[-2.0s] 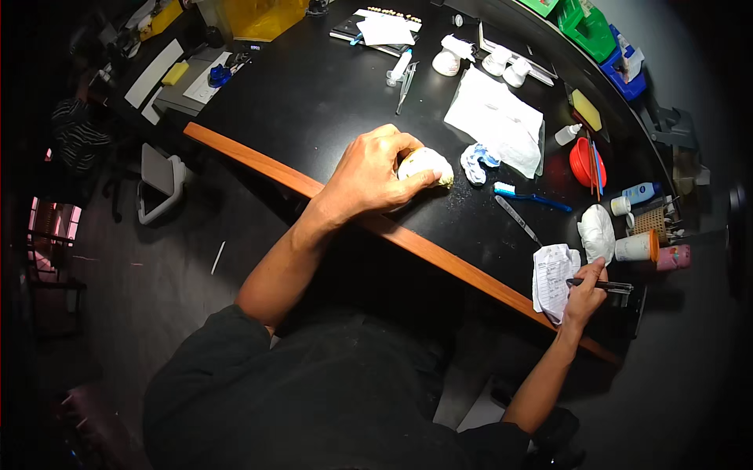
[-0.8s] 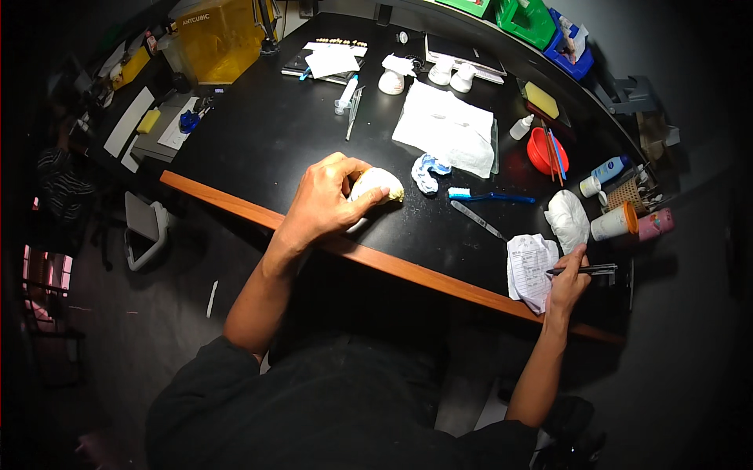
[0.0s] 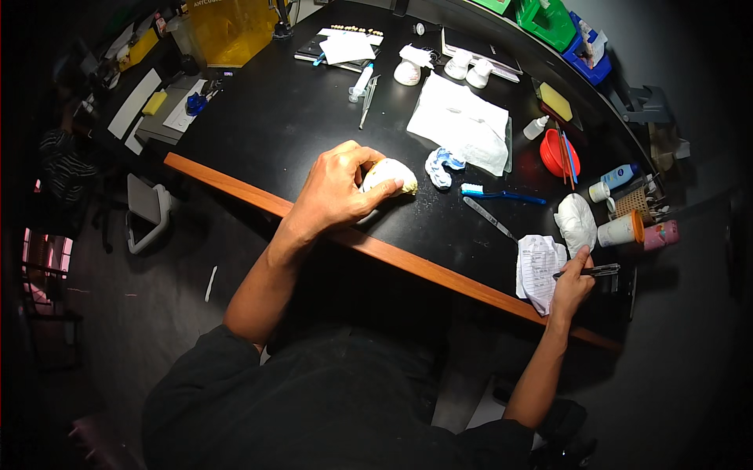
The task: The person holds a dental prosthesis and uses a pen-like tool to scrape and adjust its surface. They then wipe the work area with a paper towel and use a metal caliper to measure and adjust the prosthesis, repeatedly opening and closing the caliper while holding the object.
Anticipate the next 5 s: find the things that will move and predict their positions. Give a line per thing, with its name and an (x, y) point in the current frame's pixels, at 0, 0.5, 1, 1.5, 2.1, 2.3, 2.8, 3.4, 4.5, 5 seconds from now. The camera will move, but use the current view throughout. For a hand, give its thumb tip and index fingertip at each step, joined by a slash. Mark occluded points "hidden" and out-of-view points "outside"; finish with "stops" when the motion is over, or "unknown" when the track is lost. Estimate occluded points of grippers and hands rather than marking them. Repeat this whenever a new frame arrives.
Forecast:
black pen-like tool: (588, 271) (591, 275) (589, 274) (588, 272) (590, 275) (590, 274) (590, 275) (588, 275) (544, 313) (540, 318)
right hand: (586, 246)/(569, 265) (593, 250)/(572, 267) (590, 248)/(570, 266) (588, 247)/(568, 266) (591, 249)/(571, 266) (593, 250)/(572, 266) (594, 251)/(573, 267) (592, 250)/(572, 266) (540, 283)/(549, 276) (539, 284)/(549, 278)

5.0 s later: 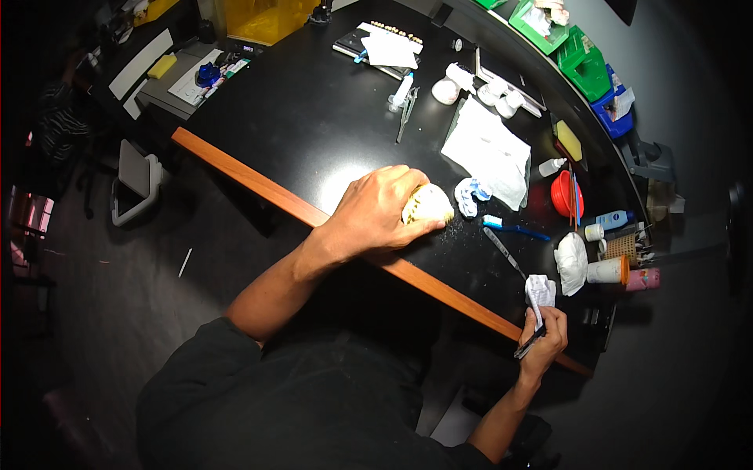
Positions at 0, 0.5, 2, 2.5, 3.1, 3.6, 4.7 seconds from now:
yellow plaster dental cast: (426, 209) (427, 208) (429, 205) (514, 190) (506, 193) (508, 198) (520, 210)
white-based plaster dental cast: (432, 200) (432, 199) (429, 193) (510, 178) (505, 181) (511, 185) (519, 191)
black pen-like tool: (531, 341) (633, 232) (574, 230) (529, 244) (531, 252) (525, 250) (554, 252)
white paper slip with writing: (540, 296) (621, 173) (586, 58) stops
left hand: (439, 221)/(423, 187) (439, 222)/(420, 188) (444, 218)/(426, 189) (516, 164)/(505, 180) (516, 165)/(500, 190) (522, 184)/(501, 191) (508, 206)/(508, 180)
right hand: (533, 310)/(543, 306) (635, 189)/(641, 189) (560, 171)/(547, 163) (515, 204)/(530, 168) (518, 210)/(524, 172) (502, 213)/(533, 173) (535, 223)/(535, 176)

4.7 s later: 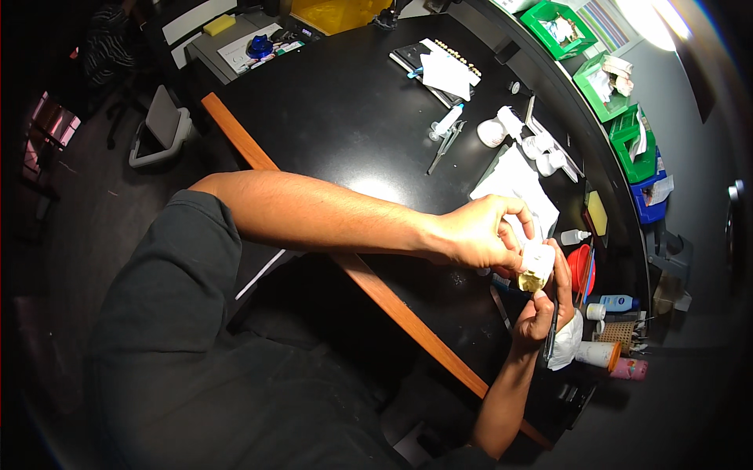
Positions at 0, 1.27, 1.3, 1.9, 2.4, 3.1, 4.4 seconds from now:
yellow plaster dental cast: (532, 278) (533, 262) (533, 262) (540, 264) (543, 266) (560, 270) (550, 267)
black pen-like tool: (552, 329) (539, 327) (538, 327) (538, 335) (545, 333) hidden (547, 342)
left hand: (521, 272)/(529, 244) (517, 264)/(535, 233) (517, 264)/(535, 233) (517, 271)/(544, 237) stops
right hand: (542, 295)/(557, 247) (537, 279)/(554, 248) (536, 280)/(554, 248) (535, 284)/(558, 256) (542, 286)/(564, 256) (578, 286)/(565, 254) (546, 291)/(566, 265)

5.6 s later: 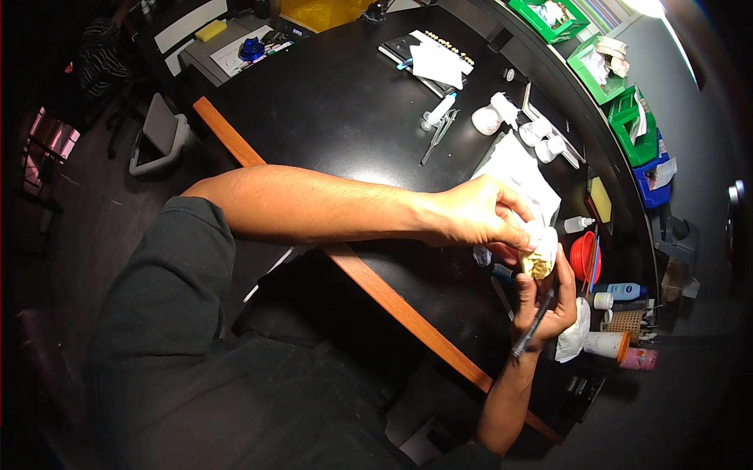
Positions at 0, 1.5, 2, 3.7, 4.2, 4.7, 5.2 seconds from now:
yellow plaster dental cast: (539, 262) (524, 253) (525, 247) (514, 248) (514, 240) (517, 236) (508, 231)
white-based plaster dental cast: (541, 242) (515, 238) (514, 233) (524, 240) (525, 233) (529, 228) (521, 224)
black pen-like tool: (533, 324) (526, 324) (527, 324) hidden (613, 448) (557, 318) (544, 306)
left hand: (534, 250)/(539, 227) (511, 272)/(542, 235) (510, 264)/(539, 228) (489, 250)/(531, 230) (491, 241)/(534, 222) (502, 250)/(536, 219) (493, 245)/(532, 221)
right hand: (523, 272)/(558, 246) (507, 274)/(547, 241) (519, 277)/(552, 248) unknown

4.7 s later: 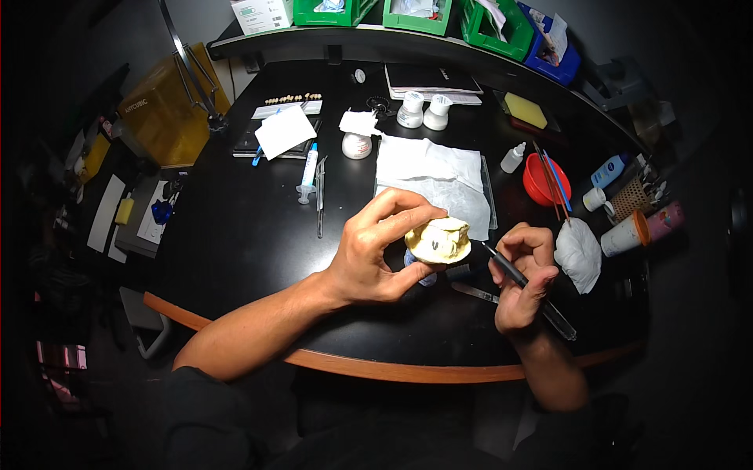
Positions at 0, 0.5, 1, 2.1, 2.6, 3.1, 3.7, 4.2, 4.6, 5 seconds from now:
yellow plaster dental cast: (439, 242) (428, 243) (425, 242) (427, 263) stops
white-based plaster dental cast: (446, 226) (437, 228) (431, 227) (433, 247) stops
black pen-like tool: (529, 291) (514, 282) (516, 299) (497, 312) (496, 313) (495, 312) (494, 312) (497, 312) stops
left hand: (436, 263)/(444, 215) (425, 264)/(443, 218) (430, 261)/(442, 214) (435, 275)/(444, 237) (437, 275)/(445, 238) (445, 276)/(449, 233) (438, 276)/(443, 237) (438, 275)/(444, 238) (443, 275)/(448, 234) (433, 273)/(442, 235)
right hand: (553, 276)/(509, 233) (486, 246)/(487, 232) (479, 268)/(485, 251) (453, 279)/(463, 271) (450, 277)/(462, 271) (448, 277)/(460, 271) (447, 279)/(458, 273) (448, 279)/(459, 273) (448, 277)/(460, 269) (457, 279)/(468, 268)

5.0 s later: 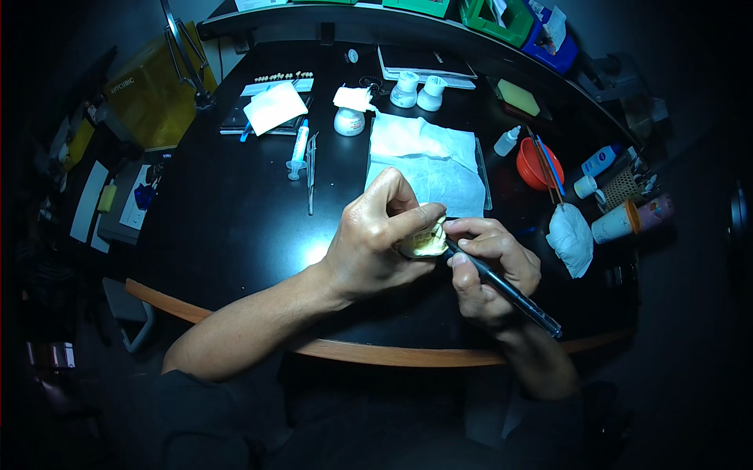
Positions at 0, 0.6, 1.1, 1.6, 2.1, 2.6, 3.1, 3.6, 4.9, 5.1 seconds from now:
yellow plaster dental cast: (425, 240) (431, 221) (443, 233) (446, 236) (445, 236) (447, 238) (446, 237) (445, 239) (451, 273) (450, 267)
white-based plaster dental cast: (431, 223) (438, 203) (451, 215) (455, 220) (454, 220) (457, 222) (456, 221) (454, 225) hidden hidden
black pen-like tool: (505, 288) (534, 259) (529, 288) (526, 288) (524, 287) (526, 289) (528, 283) (544, 240) hidden hidden
left hand: (432, 252)/(444, 211) (433, 245)/(442, 198) (433, 258)/(444, 204) (431, 259)/(456, 208) (431, 259)/(456, 208) (431, 259)/(456, 209) (431, 259)/(458, 210) (429, 262)/(462, 216) (449, 276)/(484, 259) (448, 276)/(481, 258)
right hand: (460, 257)/(471, 246) (499, 235)/(497, 218) (482, 266)/(490, 249) (476, 258)/(489, 249) (476, 257)/(484, 246) (478, 259)/(485, 249) (479, 258)/(490, 245) (513, 205)/(525, 200) (472, 87)/(475, 83) (467, 91)/(474, 81)

